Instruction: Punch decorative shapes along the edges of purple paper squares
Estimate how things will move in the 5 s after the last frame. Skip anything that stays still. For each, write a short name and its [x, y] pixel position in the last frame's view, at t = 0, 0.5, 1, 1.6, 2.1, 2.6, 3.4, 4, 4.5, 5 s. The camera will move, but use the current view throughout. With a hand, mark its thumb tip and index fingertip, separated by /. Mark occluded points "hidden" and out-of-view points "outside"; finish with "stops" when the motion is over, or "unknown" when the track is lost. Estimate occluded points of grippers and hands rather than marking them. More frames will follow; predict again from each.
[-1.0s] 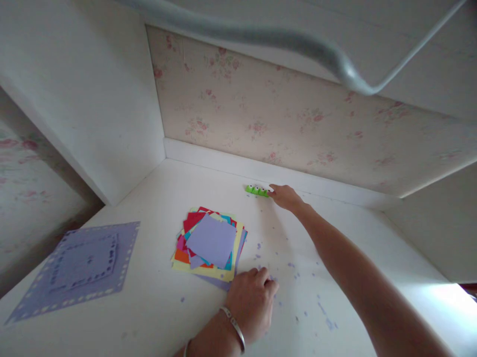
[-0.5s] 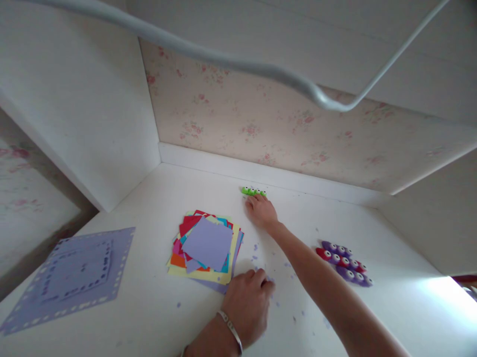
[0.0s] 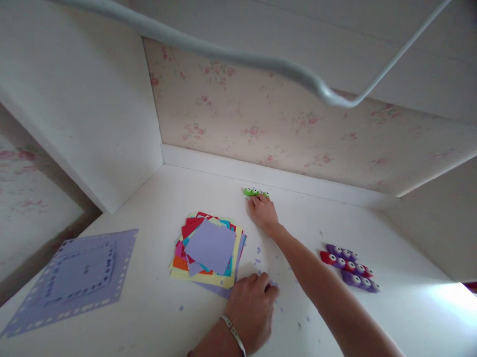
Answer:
right hand: [251, 201]/[250, 200] [252, 200]/[251, 198] [251, 201]/[250, 200] [246, 198]/[246, 199] [258, 221]/[255, 221] [337, 263]/[329, 251] [369, 289]/[355, 272] [359, 288]/[347, 276] stops

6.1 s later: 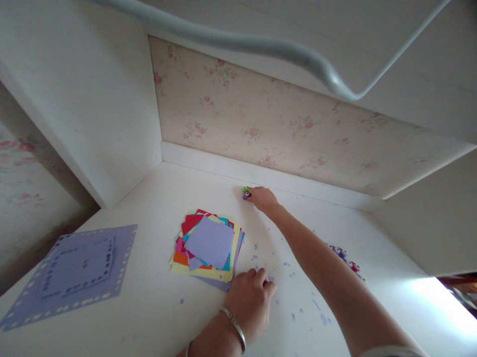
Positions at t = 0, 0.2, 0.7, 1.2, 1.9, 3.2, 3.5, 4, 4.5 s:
purple craft punch: [331, 258] [331, 258] [331, 258] [331, 258] [331, 258] [273, 209] [259, 200] stops
right hand: [249, 198]/[248, 194] [253, 200]/[252, 195] [255, 198]/[253, 194] [249, 200]/[248, 201] [251, 210]/[249, 210] [276, 210]/[274, 207] [260, 201]/[259, 199] [266, 206]/[265, 201] [370, 277]/[366, 272]

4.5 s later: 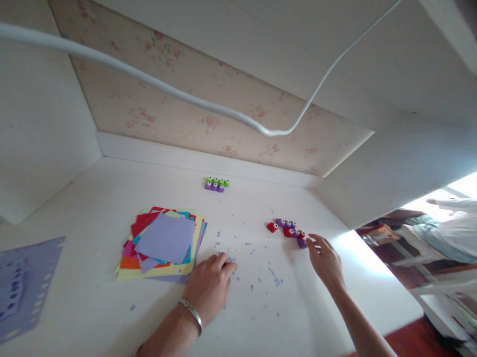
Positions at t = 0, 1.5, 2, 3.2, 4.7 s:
purple craft punch: [302, 242] [228, 189] stops
purple craft punch: [280, 222] [280, 222] [280, 222] [279, 222] [232, 190]
right hand: [308, 239]/[306, 236] [226, 189]/[227, 186] [222, 194]/[221, 195] [283, 223]/[277, 223] [292, 219]/[286, 216]

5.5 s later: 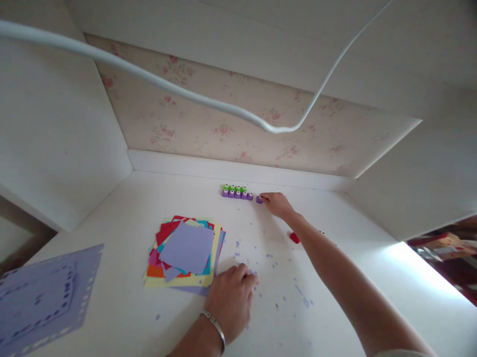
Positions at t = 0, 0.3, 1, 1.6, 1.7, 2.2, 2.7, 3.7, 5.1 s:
purple craft punch: [318, 235] [318, 235] [318, 235] [289, 211] [278, 206] [261, 197] stops
purple craft punch: [326, 245] [326, 245] [326, 245] [326, 245] [326, 245] [326, 245] [326, 245] [272, 199] [267, 199]
right hand: [264, 198]/[259, 198] [259, 196]/[256, 194] [305, 221]/[299, 218] [289, 210]/[286, 210] [278, 208]/[275, 204] [265, 199]/[260, 192] [298, 215]/[292, 214] [272, 201]/[270, 197] [291, 213]/[289, 210]

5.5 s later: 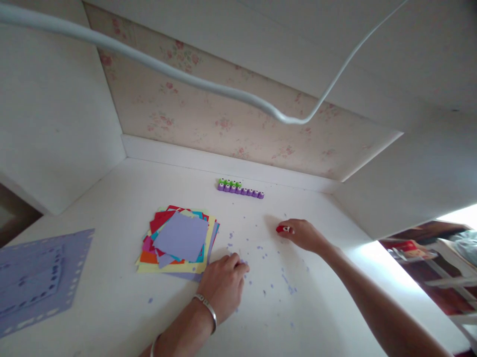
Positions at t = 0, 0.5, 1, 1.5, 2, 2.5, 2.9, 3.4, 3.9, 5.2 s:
red craft punch: [282, 229] [228, 199] [223, 191] [221, 191] [245, 180] [246, 186] stops
red craft punch: [301, 238] [301, 238] [301, 238] [301, 238] [301, 238] [301, 238] [301, 238] [301, 238] [290, 225] [249, 187]
right hand: [281, 231]/[278, 231] [226, 200]/[229, 197] [219, 192]/[223, 191] [217, 194]/[222, 189] [243, 181]/[244, 179] [245, 185]/[248, 186] [251, 182]/[248, 182] [305, 229]/[294, 221] [296, 220]/[291, 225] [274, 192]/[272, 192]

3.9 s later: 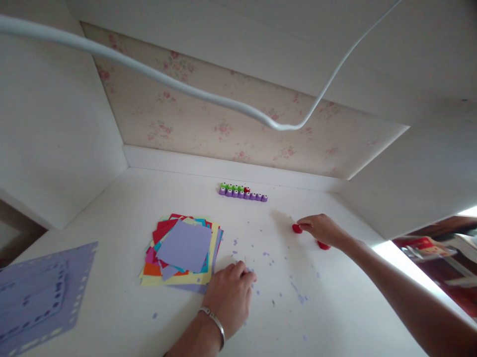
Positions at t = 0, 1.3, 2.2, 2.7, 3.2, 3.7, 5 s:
red craft punch: [297, 228] [253, 190] stops
red craft punch: [323, 245] [323, 245] [269, 190] [224, 179] [223, 176] hidden [259, 190]
right hand: [303, 223]/[298, 228] [278, 195]/[276, 194] [276, 190]/[272, 189] [245, 176]/[243, 175] [220, 179]/[221, 176] unknown

